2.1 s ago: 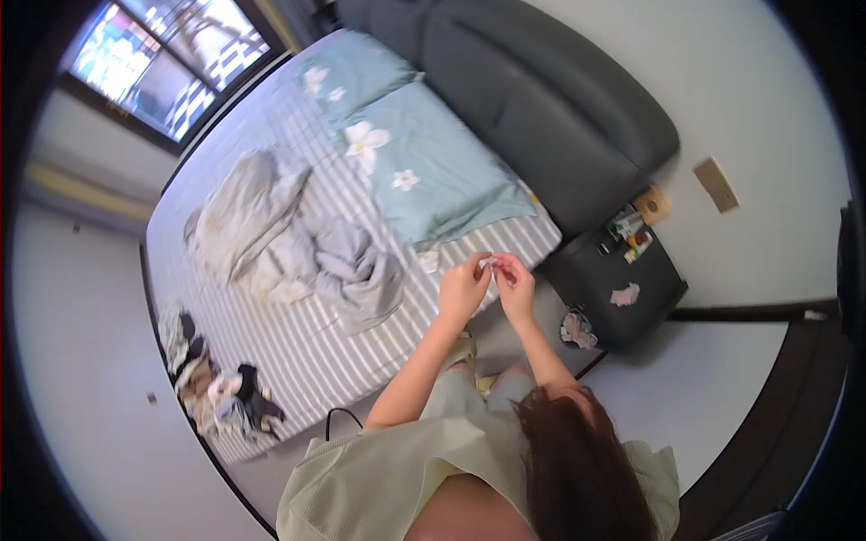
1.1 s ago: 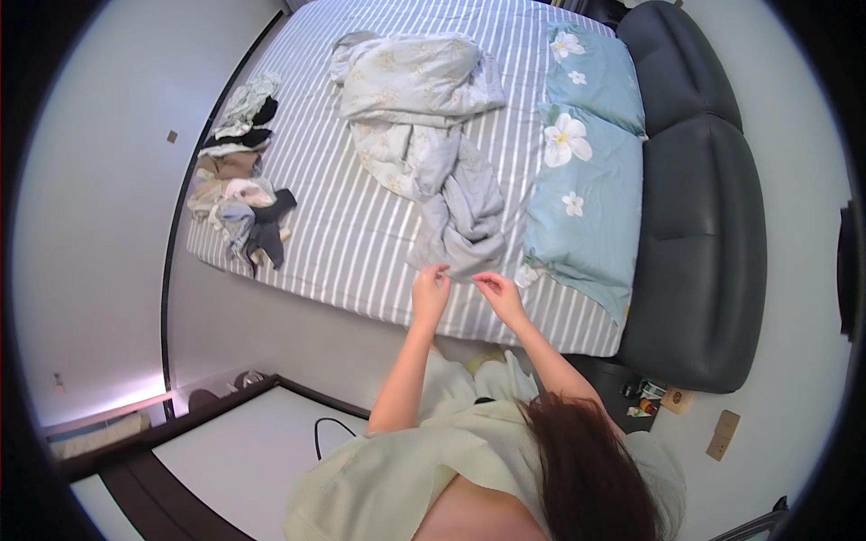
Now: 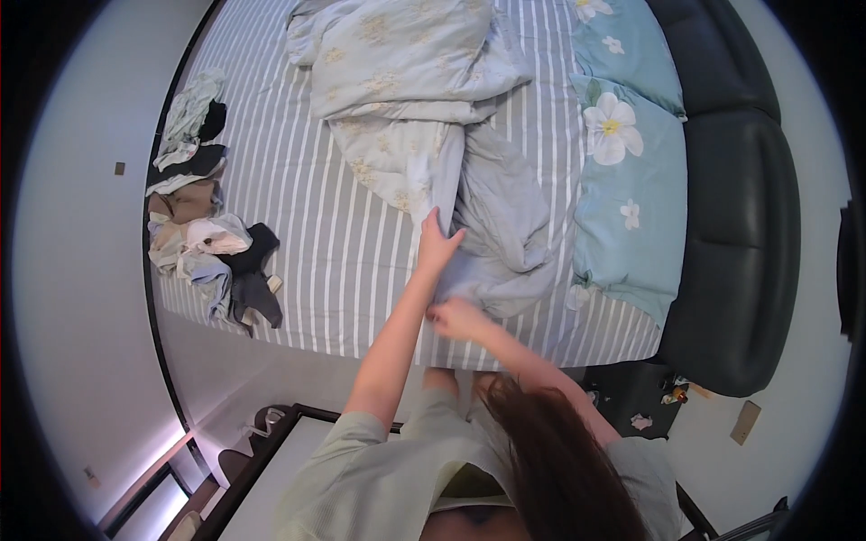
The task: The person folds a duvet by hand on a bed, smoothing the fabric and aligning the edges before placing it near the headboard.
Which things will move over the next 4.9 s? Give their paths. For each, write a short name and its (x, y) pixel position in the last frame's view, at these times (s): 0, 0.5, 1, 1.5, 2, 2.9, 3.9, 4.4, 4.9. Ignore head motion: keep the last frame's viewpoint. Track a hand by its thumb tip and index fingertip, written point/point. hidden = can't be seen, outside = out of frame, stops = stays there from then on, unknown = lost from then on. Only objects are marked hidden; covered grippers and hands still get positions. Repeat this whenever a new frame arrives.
gray and white floral duvet: (433, 135) (432, 154) (430, 171) (424, 206) (418, 219) (389, 210) (369, 216) (382, 229) (378, 230)
left hand: (459, 230)/(435, 207) (418, 271)/(412, 253) (415, 408)/(418, 387) (375, 316)/(362, 278) (360, 344)/(358, 326) (279, 311)/(264, 296) (181, 150)/(185, 144) (317, 269)/(296, 238) (320, 275)/(328, 275)
right hand: (437, 326)/(433, 320) (477, 277)/(466, 274) (410, 225)/(417, 206) (355, 394)/(363, 371) (452, 280)/(437, 276) (283, 302)/(287, 291) (397, 406)/(395, 394) (398, 369)/(401, 355) (337, 314)/(342, 294)

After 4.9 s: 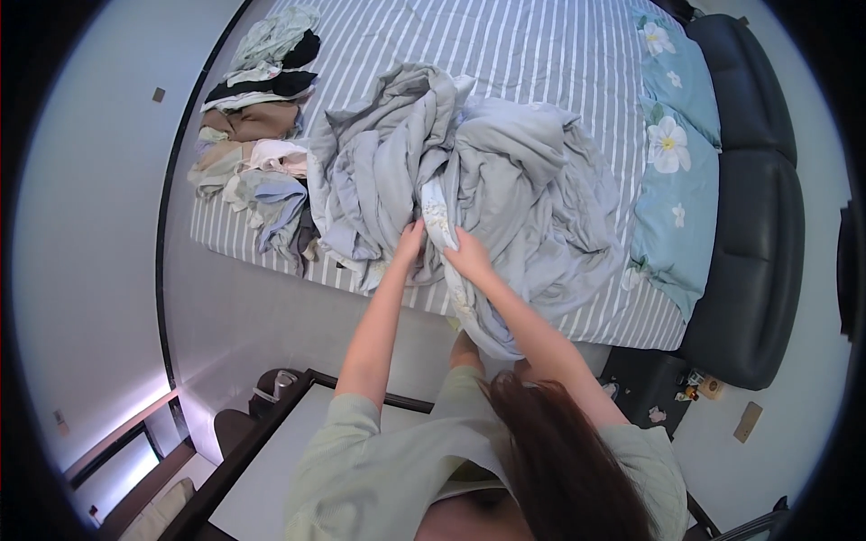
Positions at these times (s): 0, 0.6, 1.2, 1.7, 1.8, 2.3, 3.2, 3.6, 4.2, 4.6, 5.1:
gray and white floral duvet: (460, 196) (481, 190) (469, 202) (460, 215) (467, 213) (471, 224) (534, 219) (518, 221) (534, 213) (492, 228) (465, 229)
left hand: (420, 218)/(419, 223) (406, 132)/(416, 109) (431, 306)/(420, 293) (411, 278)/(400, 232) (407, 286)/(398, 243) (382, 282)/(381, 254) (457, 218)/(439, 207) (365, 237)/(338, 221) (467, 256)/(445, 237) (285, 314)/(282, 278) (214, 290)/(201, 275)
right hand: (445, 253)/(451, 236) (470, 272)/(473, 262) (452, 253)/(460, 237) (436, 364)/(409, 357) (442, 356)/(416, 346) (453, 346)/(455, 296) (536, 291)/(533, 278) (540, 286)/(546, 281) (533, 311)/(550, 267) (533, 269)/(524, 272) (526, 299)/(510, 303)

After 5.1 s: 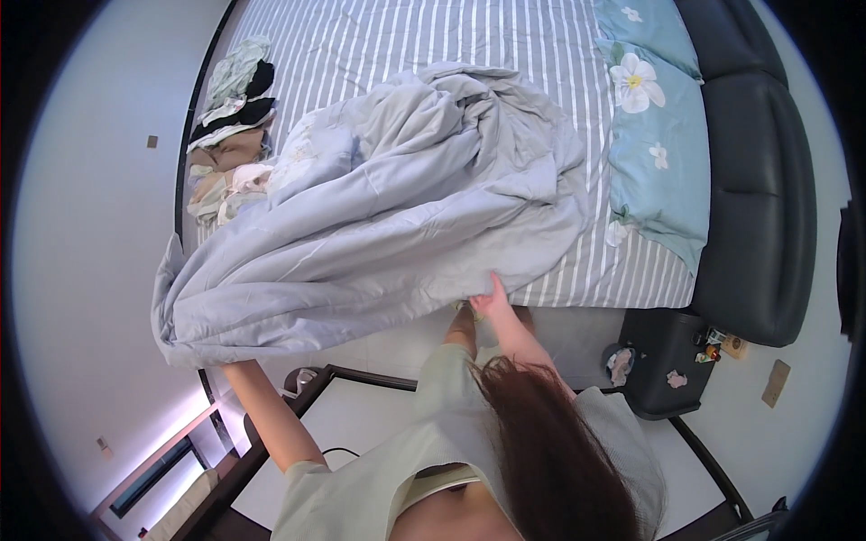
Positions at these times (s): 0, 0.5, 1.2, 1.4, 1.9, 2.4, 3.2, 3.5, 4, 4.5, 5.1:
gray and white floral duvet: (399, 210) (504, 171) (497, 174) (484, 174) (521, 167) (486, 164) (503, 164) (478, 174) (468, 206) (482, 244) (533, 297)
left hand: (187, 301)/(182, 292) (415, 229)/(406, 207) (520, 226)/(541, 193) (519, 239)/(523, 221) (548, 208)/(537, 187) (544, 222)/(548, 221) (608, 270)/(611, 262) (566, 291)/(585, 277) (567, 293)/(583, 279) (563, 300)/(581, 292) (535, 230)/(542, 218)
right hand: (497, 267)/(484, 273) (679, 171)/(690, 167) (597, 258)/(602, 259) (586, 239)/(591, 243) (619, 207)/(629, 193) (571, 243)/(566, 213) (619, 252)/(626, 241) (591, 284)/(605, 252) (599, 309)/(606, 282) (675, 390)/(675, 380) (729, 414)/(742, 405)

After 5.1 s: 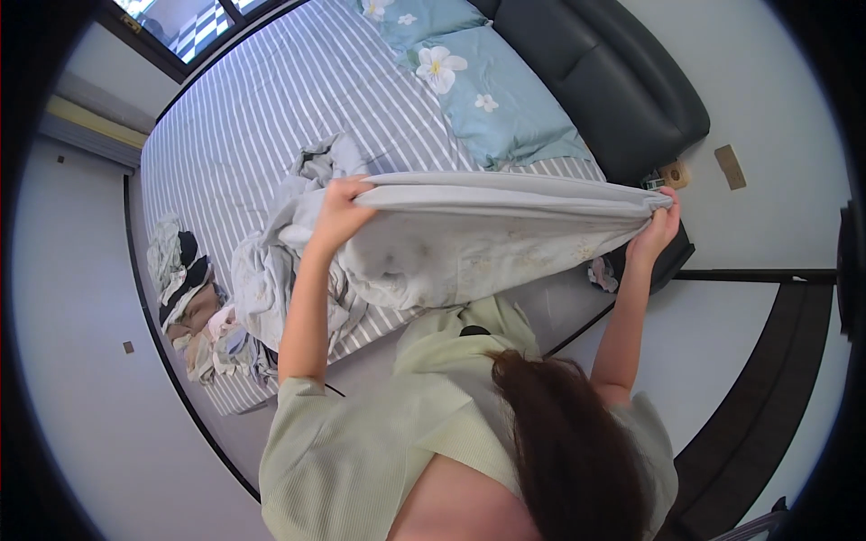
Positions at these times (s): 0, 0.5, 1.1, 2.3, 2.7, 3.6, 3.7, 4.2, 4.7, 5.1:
gray and white floral duvet: (406, 243) (412, 226) (474, 102) (453, 133) (449, 136) (451, 162) (452, 162) (439, 170) (445, 164) (439, 178)
left hand: (379, 208)/(380, 199) (390, 215)/(393, 203) (419, 43)/(415, 43) (471, 97)/(467, 83) (522, 147)/(509, 133) (447, 180)/(441, 173) (444, 187)/(432, 173) (478, 207)/(489, 187) (499, 208)/(505, 202) (567, 247)/(582, 240)
right hand: (658, 203)/(661, 187) (620, 173)/(620, 158) (595, 53)/(595, 46) (527, 93)/(520, 98) (525, 155)/(512, 158) (570, 190)/(570, 187) (571, 196)/(573, 191) (520, 198)/(529, 192) (529, 260)/(534, 267) (545, 304)/(549, 303)

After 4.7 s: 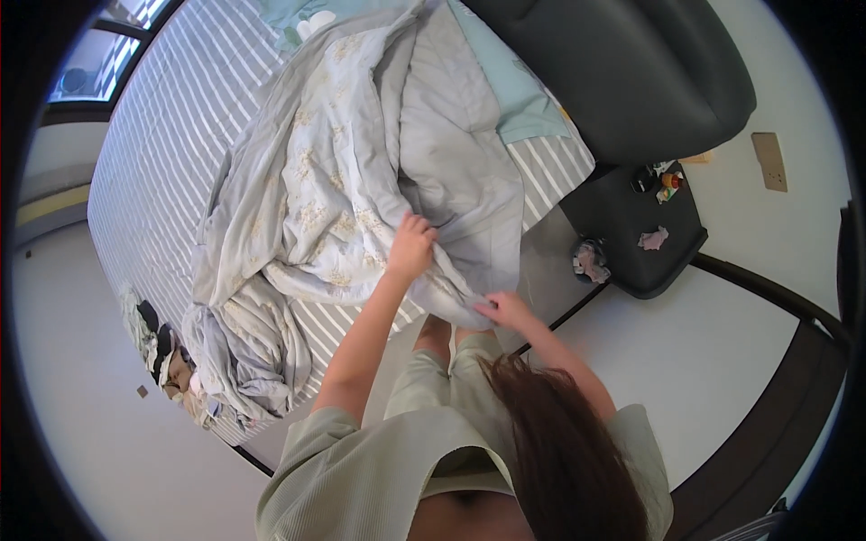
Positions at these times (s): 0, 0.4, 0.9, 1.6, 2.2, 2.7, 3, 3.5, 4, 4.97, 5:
gray and white floral duvet: (345, 196) (354, 198) (367, 190) (389, 165) (385, 171) (420, 183) (418, 191) (346, 207) (295, 240) (288, 216) (289, 214)
left hand: (427, 247)/(435, 236) (526, 293)/(548, 283) (469, 222)/(486, 198) (498, 171)/(509, 157) (499, 162)/(508, 162) (522, 172)/(529, 144) (500, 201)/(502, 168) (359, 237)/(337, 207) (269, 269)/(252, 249) (249, 206)/(247, 202) (248, 206)/(246, 202)
right hand: (476, 309)/(485, 311) (503, 347)/(510, 340) (490, 215)/(503, 201) (521, 207)/(527, 201) (486, 263)/(485, 250) (606, 267)/(609, 259) (610, 257)/(616, 248) (499, 221)/(499, 197) (341, 234)/(330, 218) (290, 167)/(283, 153) (290, 167)/(283, 154)

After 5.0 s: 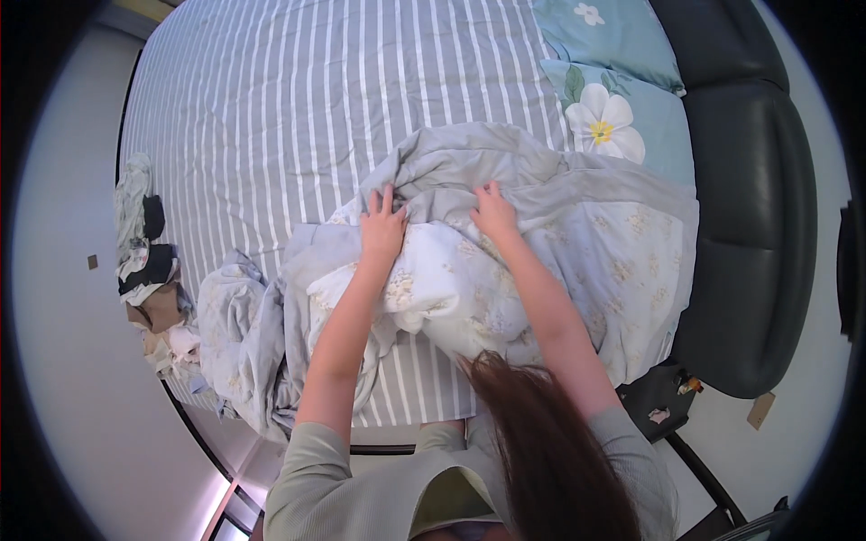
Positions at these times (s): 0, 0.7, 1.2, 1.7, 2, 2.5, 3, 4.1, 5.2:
gray and white floral duvet: (447, 264) (438, 267) (446, 273) (487, 268) (493, 265) (502, 269) (526, 267) (487, 303) (508, 490)
left hand: (402, 218)/(401, 210) (308, 234)/(305, 239) (372, 223)/(370, 206) (415, 183)/(411, 175) (416, 204)/(411, 196) (369, 208)/(366, 207) (375, 192)/(371, 189) (454, 276)/(449, 249) (492, 511)/(498, 491)
right hand: (474, 211)/(474, 190) (416, 196)/(416, 185) (558, 207)/(558, 187) (638, 178)/(644, 174) (653, 184)/(650, 169) (656, 199)/(653, 187) (674, 203)/(680, 202) (477, 269)/(478, 246) (565, 472)/(553, 463)

